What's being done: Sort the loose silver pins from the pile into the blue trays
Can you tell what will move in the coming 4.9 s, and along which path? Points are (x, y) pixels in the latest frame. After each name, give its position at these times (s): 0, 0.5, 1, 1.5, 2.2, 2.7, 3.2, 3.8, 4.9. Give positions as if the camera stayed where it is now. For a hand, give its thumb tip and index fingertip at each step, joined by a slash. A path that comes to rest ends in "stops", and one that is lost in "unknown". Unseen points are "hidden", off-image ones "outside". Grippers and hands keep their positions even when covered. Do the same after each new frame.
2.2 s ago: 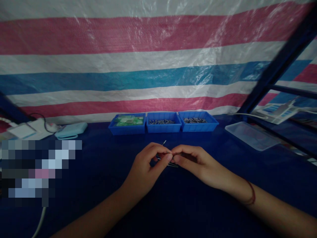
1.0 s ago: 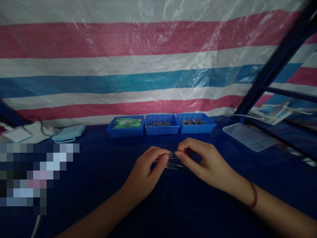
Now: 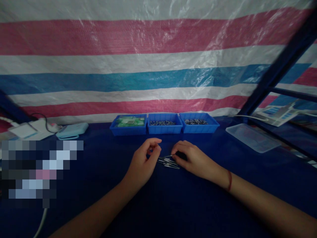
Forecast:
silver pin: (169, 156) (171, 153) (171, 154) (176, 150) hidden hidden hidden hidden hidden
left hand: (159, 146)/(162, 142) (166, 154)/(169, 151) (166, 154)/(170, 153) (166, 153)/(169, 152) (168, 155)/(169, 144) (166, 154)/(169, 146) (171, 156)/(175, 156) (174, 160)/(180, 159) (165, 154)/(162, 141)
right hand: (175, 155)/(172, 157) (173, 155)/(171, 158) (172, 157)/(170, 161) (178, 151)/(178, 152) (199, 121)/(200, 116) (179, 156)/(179, 156) (180, 160)/(178, 156) (183, 160)/(181, 160) (198, 122)/(197, 117)

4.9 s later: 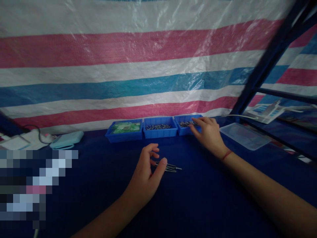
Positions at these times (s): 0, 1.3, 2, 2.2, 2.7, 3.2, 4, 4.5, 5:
left hand: (161, 158)/(157, 145) (168, 163)/(172, 164) (167, 164)/(171, 163) (166, 163)/(169, 162) (168, 165)/(171, 159) (161, 159)/(166, 156) (158, 162)/(159, 161) (164, 157)/(168, 161) (170, 161)/(174, 164)
right hand: (192, 124)/(191, 120) (172, 166)/(171, 170) (169, 168)/(170, 170) (172, 163)/(173, 165) (177, 160)/(178, 163) (193, 123)/(193, 124) (173, 164)/(171, 167) (174, 158)/(172, 155) (175, 160)/(173, 160)

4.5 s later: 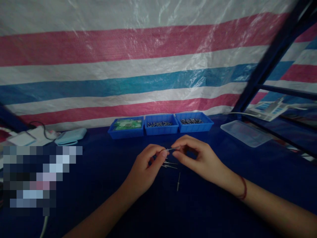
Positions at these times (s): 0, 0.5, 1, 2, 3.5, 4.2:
silver pin: (178, 182) (178, 182) (178, 182) (192, 186) (171, 155) (170, 151)
left hand: (166, 152)/(170, 156) (171, 156)/(175, 159) (168, 156)/(168, 154) (184, 183)/(188, 181) (167, 155)/(171, 154) (165, 153)/(168, 151)
right hand: (175, 153)/(173, 150) (176, 154)/(174, 154) (175, 153)/(174, 155) (188, 126)/(186, 124) (170, 161)/(166, 163) (172, 155)/(171, 156)

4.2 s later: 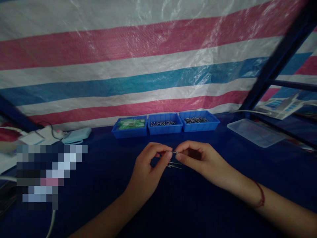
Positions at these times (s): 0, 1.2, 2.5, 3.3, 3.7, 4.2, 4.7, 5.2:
left hand: (169, 154)/(172, 152) (166, 163)/(167, 160) (175, 157)/(177, 157) (170, 156)/(171, 154) (172, 157)/(170, 152) (167, 169)/(167, 154) (171, 166)/(170, 157) (170, 157)/(173, 157)
right hand: (176, 156)/(175, 157) (177, 165)/(174, 164) (178, 158)/(176, 156) (178, 155)/(175, 155) (179, 150)/(174, 153) (192, 127)/(191, 122) (176, 160)/(174, 162) (176, 154)/(174, 153)

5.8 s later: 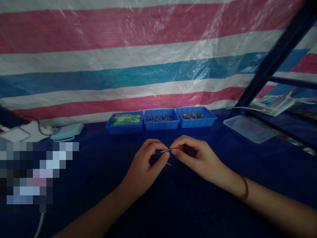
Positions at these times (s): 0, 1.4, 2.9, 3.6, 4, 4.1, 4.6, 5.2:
silver pin: hidden (164, 156) (167, 150) (200, 107) hidden hidden hidden hidden
silver pin: hidden hidden hidden hidden (166, 159) (166, 159) (166, 155) (169, 153)
left hand: (166, 154)/(169, 152) (161, 156)/(163, 155) (163, 150)/(167, 150) (164, 157)/(165, 147) (163, 161)/(164, 158) (163, 161)/(163, 159) (165, 158)/(166, 158) (168, 155)/(173, 159)
right hand: (172, 151)/(170, 151) (168, 158)/(165, 159) (171, 153)/(170, 153) (198, 113)/(199, 112) (173, 155)/(170, 151) (171, 162)/(167, 159) (175, 156)/(172, 157) (170, 155)/(169, 154)

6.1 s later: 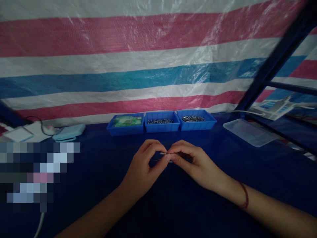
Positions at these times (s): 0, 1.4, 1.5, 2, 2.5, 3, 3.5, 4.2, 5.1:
silver pin: hidden (165, 151) (166, 150) (167, 151) (167, 151) (171, 150) hidden hidden hidden
silver pin: hidden (166, 165) (166, 165) (166, 165) (166, 165) (166, 165) (166, 165) (168, 154) (168, 155)
left hand: (167, 155)/(167, 154) (166, 154)/(166, 150) (165, 153)/(167, 150) (164, 152)/(166, 153) (165, 153)/(167, 153) (164, 153)/(167, 153) (164, 154)/(166, 144) (165, 156)/(167, 157) (165, 153)/(168, 152)
right hand: (170, 155)/(167, 159) (168, 156)/(166, 161) (168, 155)/(167, 163) (170, 155)/(167, 161) (170, 155)/(167, 159) (175, 152)/(175, 150) (194, 127)/(191, 127) (171, 156)/(167, 157) (170, 158)/(166, 162)

